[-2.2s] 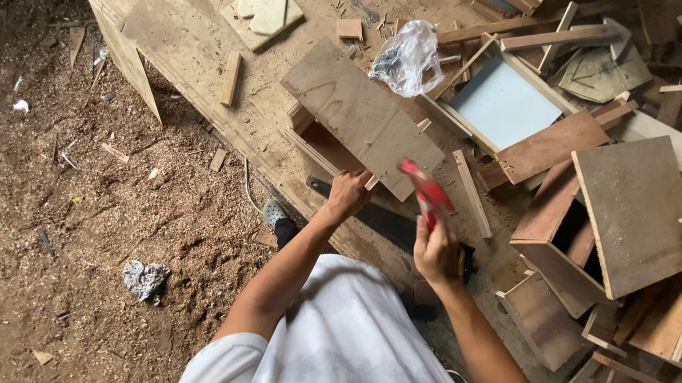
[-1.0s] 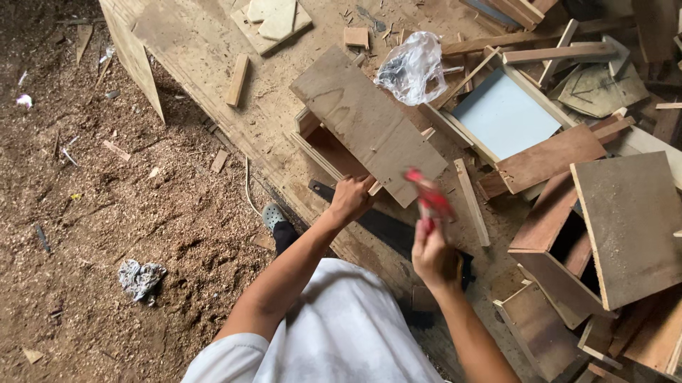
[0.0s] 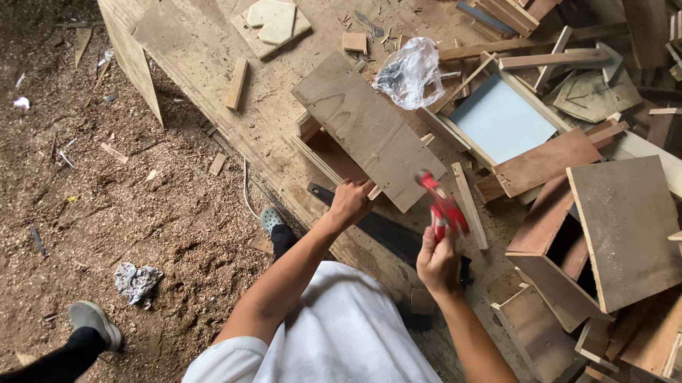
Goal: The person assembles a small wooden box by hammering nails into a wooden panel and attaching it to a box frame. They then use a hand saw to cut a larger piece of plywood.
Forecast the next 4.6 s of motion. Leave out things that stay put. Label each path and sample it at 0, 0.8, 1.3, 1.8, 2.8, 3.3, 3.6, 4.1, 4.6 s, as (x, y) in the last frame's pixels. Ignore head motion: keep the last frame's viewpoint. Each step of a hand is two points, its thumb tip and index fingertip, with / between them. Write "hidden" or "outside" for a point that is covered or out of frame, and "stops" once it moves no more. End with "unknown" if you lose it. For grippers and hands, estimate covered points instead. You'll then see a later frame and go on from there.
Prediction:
red claw hammer: (440, 215) (420, 211) (441, 244) (435, 241) (434, 251) (433, 256) (437, 212) (414, 156) (414, 152)
slatted wooden box with pale blue side: (363, 133) (364, 134) (361, 119) (370, 115) (373, 123) (354, 126) (347, 131) (353, 123) (352, 121)
left hand: (369, 200)/(370, 188) (376, 199)/(375, 183) (376, 180)/(375, 172) (342, 111)/(347, 117) (299, 108)/(310, 111) (293, 147)/(303, 149) (278, 120)/(272, 103) (322, 106)/(305, 67) (315, 106)/(301, 69)
right hand: (430, 230)/(433, 220) (418, 225)/(419, 238) (438, 247)/(429, 260) (430, 244)/(424, 257) (430, 251)/(425, 261) (430, 251)/(424, 262) (415, 206)/(420, 221) (377, 163)/(401, 167) (384, 153)/(403, 156)

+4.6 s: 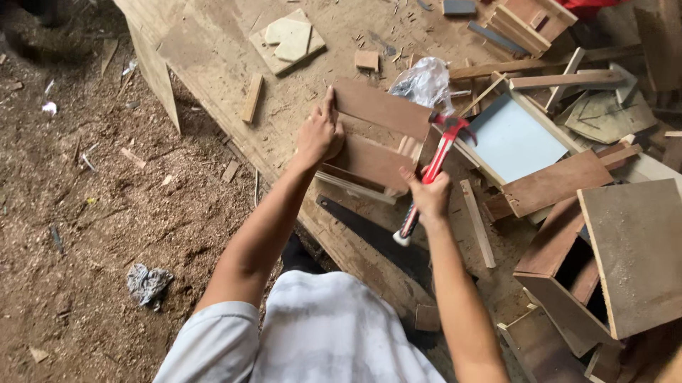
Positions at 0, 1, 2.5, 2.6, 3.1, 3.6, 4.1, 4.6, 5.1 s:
red claw hammer: (433, 170) (446, 216) (408, 222) (407, 227) (406, 228) (407, 229) (407, 231) (397, 233) (404, 229)
slatted wooden box with pale blue side: (372, 137) (373, 142) (363, 151) (363, 155) (376, 163) (383, 160) (382, 159) (360, 112) (398, 145)
left hand: (337, 121)/(326, 86) (395, 151)/(384, 107) (365, 100)/(346, 110) (366, 103)/(346, 117) (367, 110)/(349, 130) (363, 113)/(353, 132) (372, 130)/(350, 142) (331, 82)/(325, 108) (395, 110)/(368, 130)
right hand: (402, 170)/(422, 174) (435, 208)/(426, 214) (398, 218)/(396, 227) (398, 219)/(397, 227) (400, 219)/(398, 223) (399, 227)/(401, 230) (396, 227)/(397, 232) (391, 219)/(398, 225) (443, 191)/(435, 191)

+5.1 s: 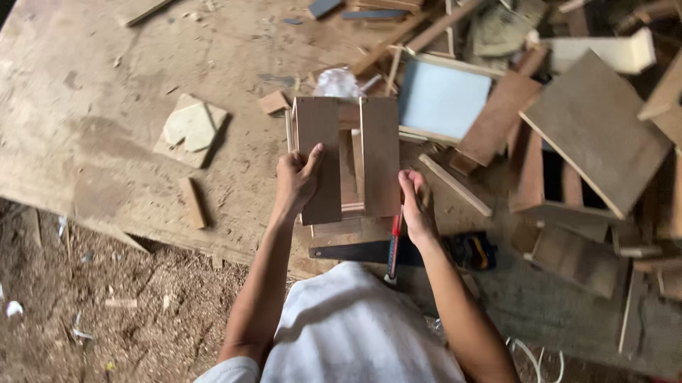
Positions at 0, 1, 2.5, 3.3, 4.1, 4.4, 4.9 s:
slatted wooden box with pale blue side: (344, 160) (465, 74) (436, 41) stops
square plywood sheet: (597, 130) (597, 130) (594, 105) (580, 117) (381, 200) (314, 234) (284, 218)
left hand: (319, 144)/(310, 174) (421, 83)/(411, 65) (462, 189)/(457, 184) (499, 179)/(494, 175) (312, 228)/(330, 237) (264, 276)/(283, 279) (252, 262)/(243, 275)
right hand: (406, 176)/(400, 179) (523, 90)/(513, 97) (554, 139)/(569, 126) (556, 141)/(550, 141) (424, 238)/(426, 226) (365, 252)/(364, 248) (377, 229)/(378, 222)

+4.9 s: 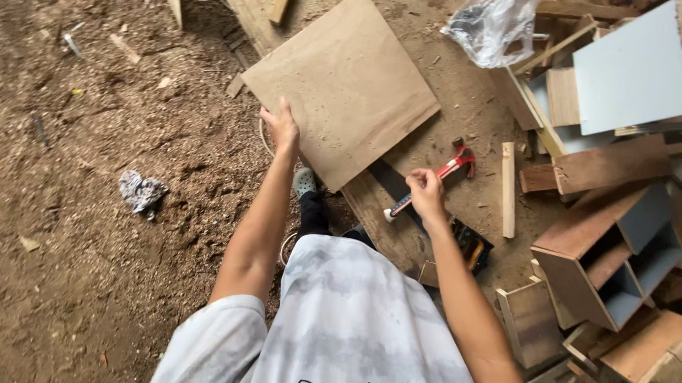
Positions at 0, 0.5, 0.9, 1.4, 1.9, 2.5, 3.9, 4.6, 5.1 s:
red claw hammer: (437, 177) (432, 175) (433, 136) (497, 122) stops
square plywood sheet: (341, 91) (348, 99) (345, 115) (342, 110) (336, 103) (327, 91) (328, 115) (362, 117) (362, 117)
hand saw: (416, 206) (416, 206) (416, 206) (421, 207) (430, 203) (479, 211) (324, 139) (399, 132) (372, 125)
left hand: (283, 100)/(264, 104) (302, 118)/(263, 106) (298, 135)/(266, 120) (302, 141)/(278, 138) (287, 131)/(295, 140) (265, 126)/(279, 130) (272, 145)/(279, 153) (359, 147)/(350, 129) (502, 182)/(514, 172)
right hand: (408, 177)/(413, 174) (400, 187)/(413, 194) (430, 160)/(436, 153) (448, 219)/(489, 217) (478, 219)/(478, 218) (531, 249)/(544, 248) (349, 195)/(353, 196) (438, 192)/(438, 193) (499, 204)/(499, 202)

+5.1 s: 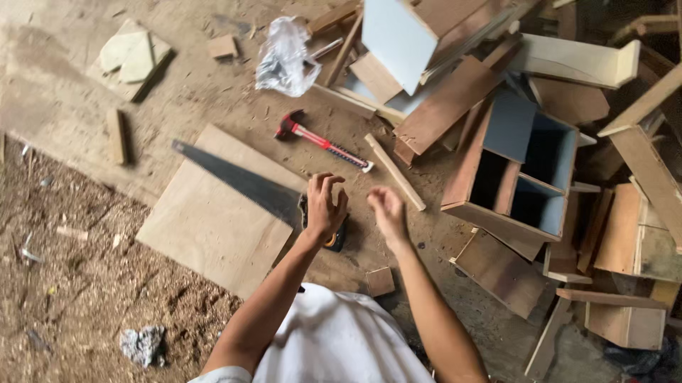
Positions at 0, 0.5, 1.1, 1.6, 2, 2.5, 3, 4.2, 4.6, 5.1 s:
hand saw: (266, 195) (266, 195) (266, 195) (266, 195) (266, 195) (266, 195) (266, 195) (340, 189) (385, 183) (379, 212)
wooden compartment box with grey panel: (515, 165) (515, 165) (510, 143) (520, 130) (506, 160) (295, 208) (182, 184) (165, 189) (166, 196) (172, 195)
left hand: (342, 191)/(341, 178) (382, 197)/(387, 188) (394, 212)/(398, 205) (462, 194)/(467, 168) (445, 228)/(457, 217) (232, 284)/(220, 275) (205, 278)/(187, 275) (243, 203)/(233, 200) (246, 204)/(236, 203) (245, 209)/(240, 201)
right hand: (368, 198)/(368, 195) (443, 167)/(462, 160) (492, 149)/(519, 136) (476, 161)/(486, 166) (482, 192)/(486, 196) (352, 235)/(347, 234) (230, 199)/(241, 193) (357, 196)/(370, 187) (441, 187)/(453, 185) (423, 233)/(424, 232)

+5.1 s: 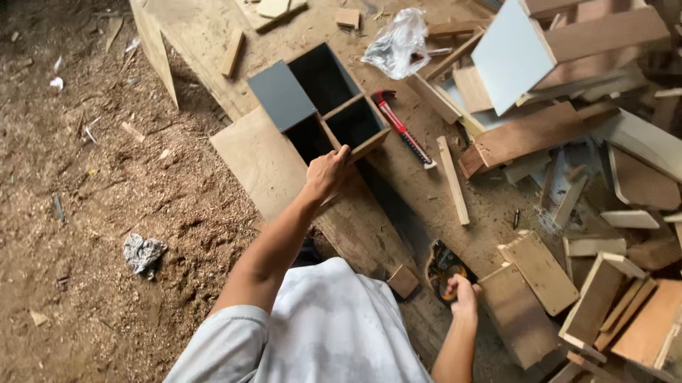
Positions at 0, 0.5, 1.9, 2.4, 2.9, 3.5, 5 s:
square plywood sheet: (264, 162) (264, 162) (264, 162) (271, 174) (276, 178) stops
hand saw: (419, 239) (376, 203) (362, 119) (308, 133) (306, 140) (318, 125) (334, 116)
wooden compartment box with grey panel: (319, 110) (317, 108) (313, 121) (313, 121) (313, 121) (321, 124) (297, 130)
left hand: (346, 158)/(345, 150) (352, 153)/(341, 146) (344, 185)/(330, 171) (264, 192)/(275, 203) (284, 182)/(267, 185) (328, 181)/(295, 161) (264, 185)/(271, 194)
right hand: (451, 273)/(451, 274) (398, 219)/(397, 225) (400, 172)/(404, 175) (346, 173)/(351, 175) (344, 178)/(346, 180) (359, 159)/(355, 145) (358, 165)/(359, 161)

